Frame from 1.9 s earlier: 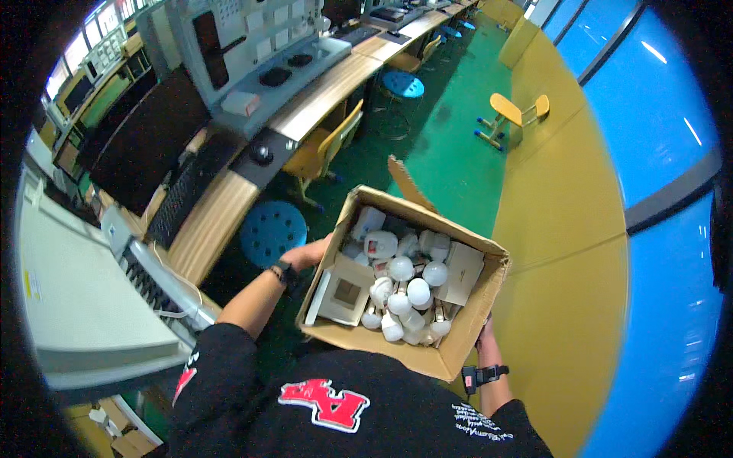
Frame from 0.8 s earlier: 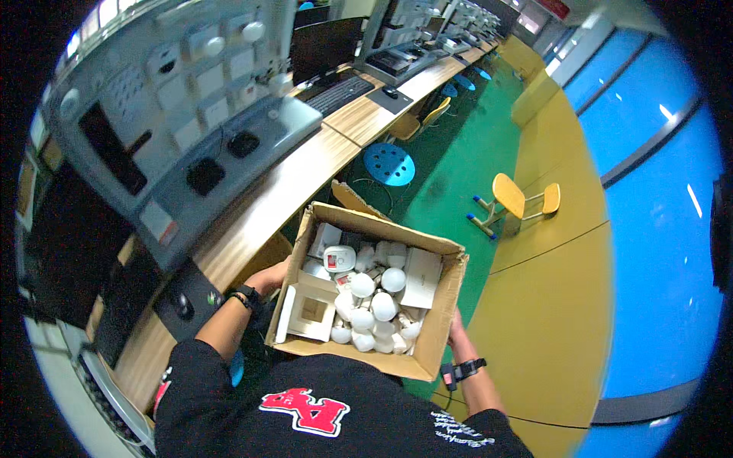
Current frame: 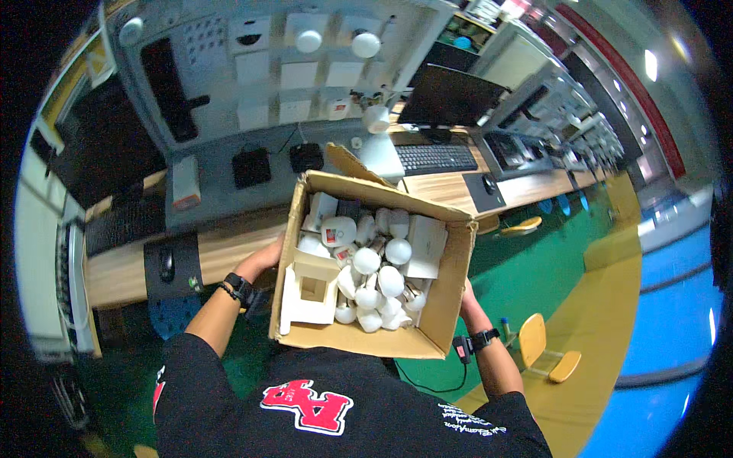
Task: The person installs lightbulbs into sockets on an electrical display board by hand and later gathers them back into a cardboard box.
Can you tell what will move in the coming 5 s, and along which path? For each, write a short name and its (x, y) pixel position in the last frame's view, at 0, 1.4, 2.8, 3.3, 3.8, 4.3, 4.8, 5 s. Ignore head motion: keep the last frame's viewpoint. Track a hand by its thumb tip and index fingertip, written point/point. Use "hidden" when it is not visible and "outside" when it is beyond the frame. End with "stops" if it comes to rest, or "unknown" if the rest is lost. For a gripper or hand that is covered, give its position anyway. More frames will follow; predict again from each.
open cardboard box of bulbs: (372, 266) (364, 209) (420, 185) (421, 188) (424, 191) (413, 192) stops
white lightbulb: (365, 45) (381, 43) (394, 35) (396, 35) (395, 34) hidden hidden hidden
left hand: (297, 231)/(301, 235) (392, 46)/(394, 25) (435, 34)/(420, 31) (436, 25)/(426, 29) (436, 22)/(426, 27) (421, 42)/(413, 33) (410, 40)/(407, 32) (418, 44)/(413, 36)
right hand: (449, 268)/(442, 265) (432, 189)/(425, 179) (462, 179)/(456, 176) stops

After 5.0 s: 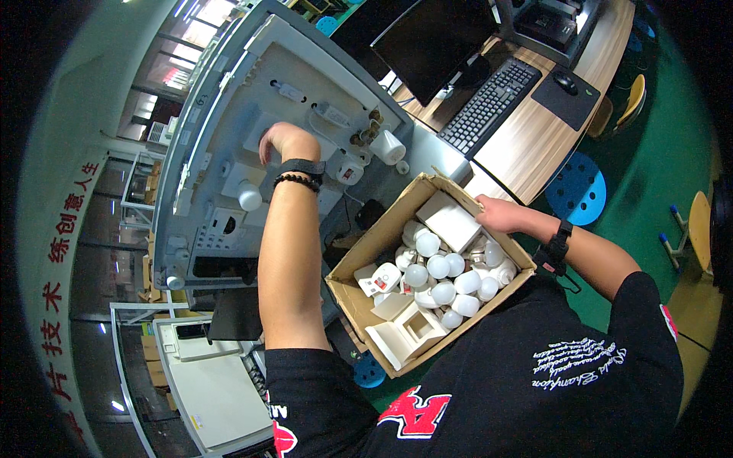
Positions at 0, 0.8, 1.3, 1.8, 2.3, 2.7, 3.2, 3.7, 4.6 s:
white lightbulb: hidden (281, 153) (268, 166) (276, 151) (276, 154) hidden hidden hidden (368, 199)
left hand: (294, 155)/(282, 154) (283, 138)/(281, 135) (254, 152)/(267, 152) (258, 147)/(275, 130) (263, 143)/(270, 136) (297, 144)/(282, 128) (289, 157)/(286, 153) (295, 149)/(287, 138) (394, 195)/(374, 171)

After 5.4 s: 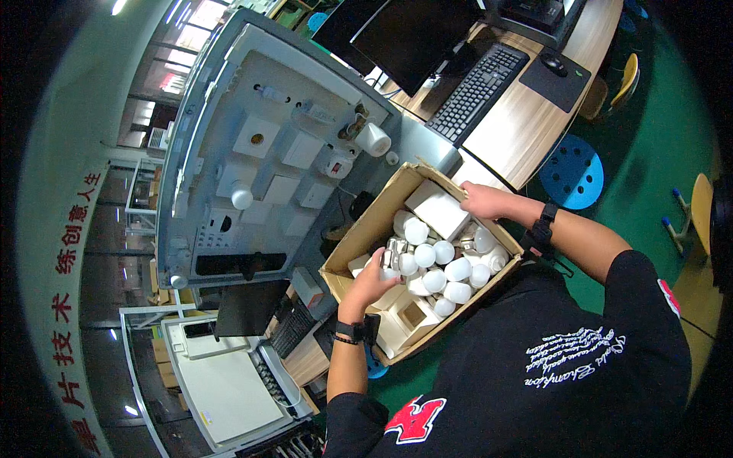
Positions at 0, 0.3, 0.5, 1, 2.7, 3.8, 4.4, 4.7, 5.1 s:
open cardboard box of bulbs: (419, 263) (420, 265) (419, 265) (422, 263) (416, 281) (416, 281) (425, 272) stops
white lightbulb: (391, 263) (386, 277) (387, 276) (389, 275) (380, 294) (380, 294) (389, 282) (393, 281) (378, 256)
white cylindrical lightbulb: (242, 197) (242, 197) (242, 197) (249, 183) hidden hidden hidden hidden hidden
left hand: (398, 280)/(384, 251) (368, 261)/(362, 251) (292, 209)/(282, 189) (266, 181)/(255, 171) (268, 232)/(258, 227) (256, 217)/(253, 215) (256, 213)/(254, 210) (251, 217)/(247, 212) (255, 224)/(253, 221)

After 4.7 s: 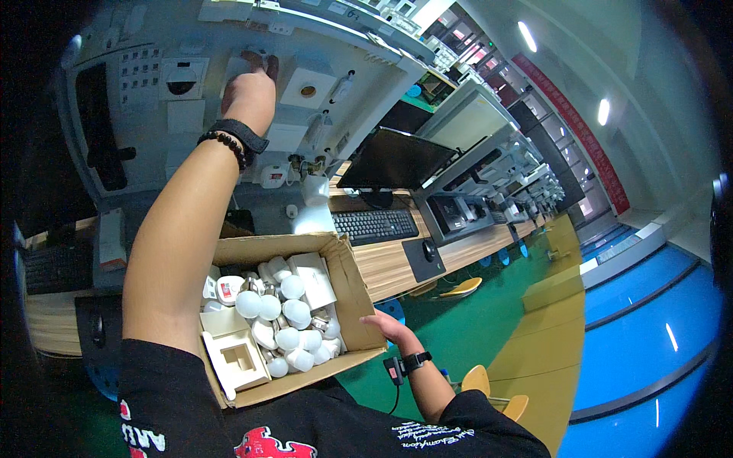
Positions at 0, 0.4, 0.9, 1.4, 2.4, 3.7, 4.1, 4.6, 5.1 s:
white lightbulb: (249, 303) (240, 266) (240, 266) (240, 266) (248, 262) (254, 264) (248, 263) stops
white cylindrical lightbulb: hidden hidden hidden hidden hidden (282, 84) (266, 81) (250, 81) (250, 81)
left hand: (254, 95)/(254, 86) (255, 107)/(251, 101) (252, 104)/(249, 95) (274, 101)/(271, 96) (320, 101)/(310, 97) (361, 87)/(337, 45) (340, 87)/(314, 50) (280, 146)/(262, 134) (189, 200)/(190, 194)
right hand: (361, 320)/(352, 311) (513, 412)/(545, 347) unknown

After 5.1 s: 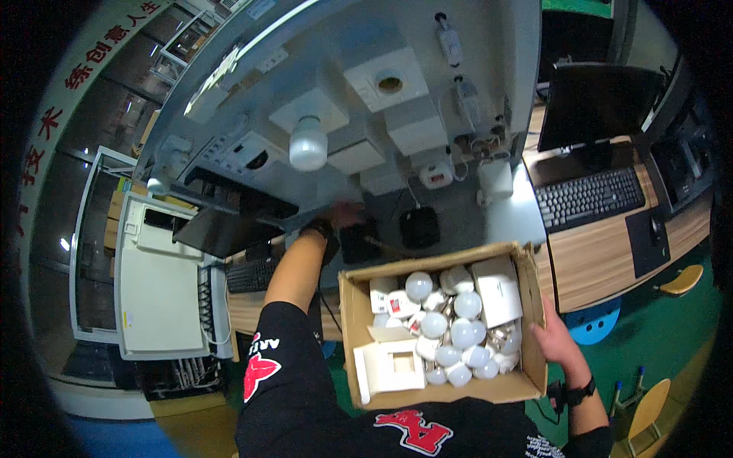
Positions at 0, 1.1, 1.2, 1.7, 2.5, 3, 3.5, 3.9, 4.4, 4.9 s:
open cardboard box of bulbs: (442, 327) (440, 339) (439, 342) (441, 352) (441, 349) (466, 345) (472, 336) (472, 342) stops
white lightbulb: (419, 285) (414, 296) (415, 298) (418, 311) (420, 309) (437, 301) (440, 307) (436, 312) (434, 311) (431, 308)
white cylindrical lightbulb: (308, 147) (308, 147) (308, 147) (308, 147) (308, 147) (316, 128) (321, 141) (320, 146) stops
small round white sensor: hidden (319, 245) (306, 241) (265, 108) (283, 93) (295, 85) stops
left hand: (360, 224)/(362, 215) (318, 253)/(318, 240) (299, 250)/(298, 238) (241, 138)/(235, 119) (255, 133)/(251, 117) (342, 164)/(337, 145) (345, 161)/(343, 138) (307, 141)/(314, 140) (298, 144)/(310, 144) (330, 161)/(319, 151)
right hand: (533, 329)/(542, 291) (528, 344)/(536, 308) (529, 347)/(536, 312) (536, 360)/(544, 326) (537, 357)/(543, 323) (552, 343)/(560, 309) (555, 347)/(562, 313) (553, 356)/(560, 322) (553, 357)/(559, 323) (547, 354)/(554, 320)

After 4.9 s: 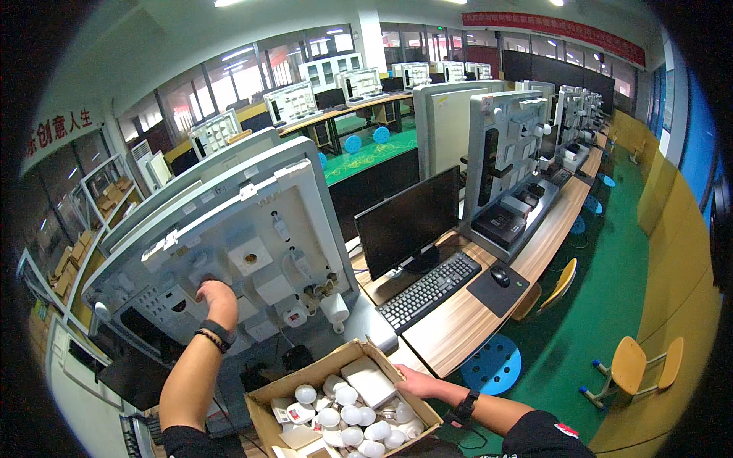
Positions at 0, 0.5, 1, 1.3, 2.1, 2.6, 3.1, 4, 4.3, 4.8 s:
open cardboard box of bulbs: (342, 410) (343, 411) (341, 417) (358, 415) (360, 404) (345, 412) (352, 417) (361, 415) (365, 406) (359, 398)
white lightbulb: (305, 394) (306, 394) (306, 396) (324, 391) (328, 380) (312, 388) (317, 392) (329, 388) (337, 380) (329, 373)
white cylindrical lightbulb: (212, 301) (211, 302) (210, 303) (216, 299) (215, 291) (226, 320) (240, 350) (314, 405) (321, 398) (316, 394)
left hand: (220, 302)/(214, 297) (221, 301)/(217, 298) (212, 289)/(214, 288) (219, 284)/(224, 282) (220, 279)/(230, 278) (228, 308)/(222, 303) (247, 338)/(250, 333) (307, 340)/(307, 323) (316, 320)/(316, 304) (308, 312)/(314, 301)
right hand: (395, 386)/(390, 367) (396, 385)/(391, 367) (395, 386)/(392, 368) (407, 381)/(404, 363) (408, 375)/(403, 357) (398, 382)/(392, 365) (401, 384)/(398, 367) (407, 381)/(402, 365) (409, 375)/(406, 359) (404, 372)/(401, 356)

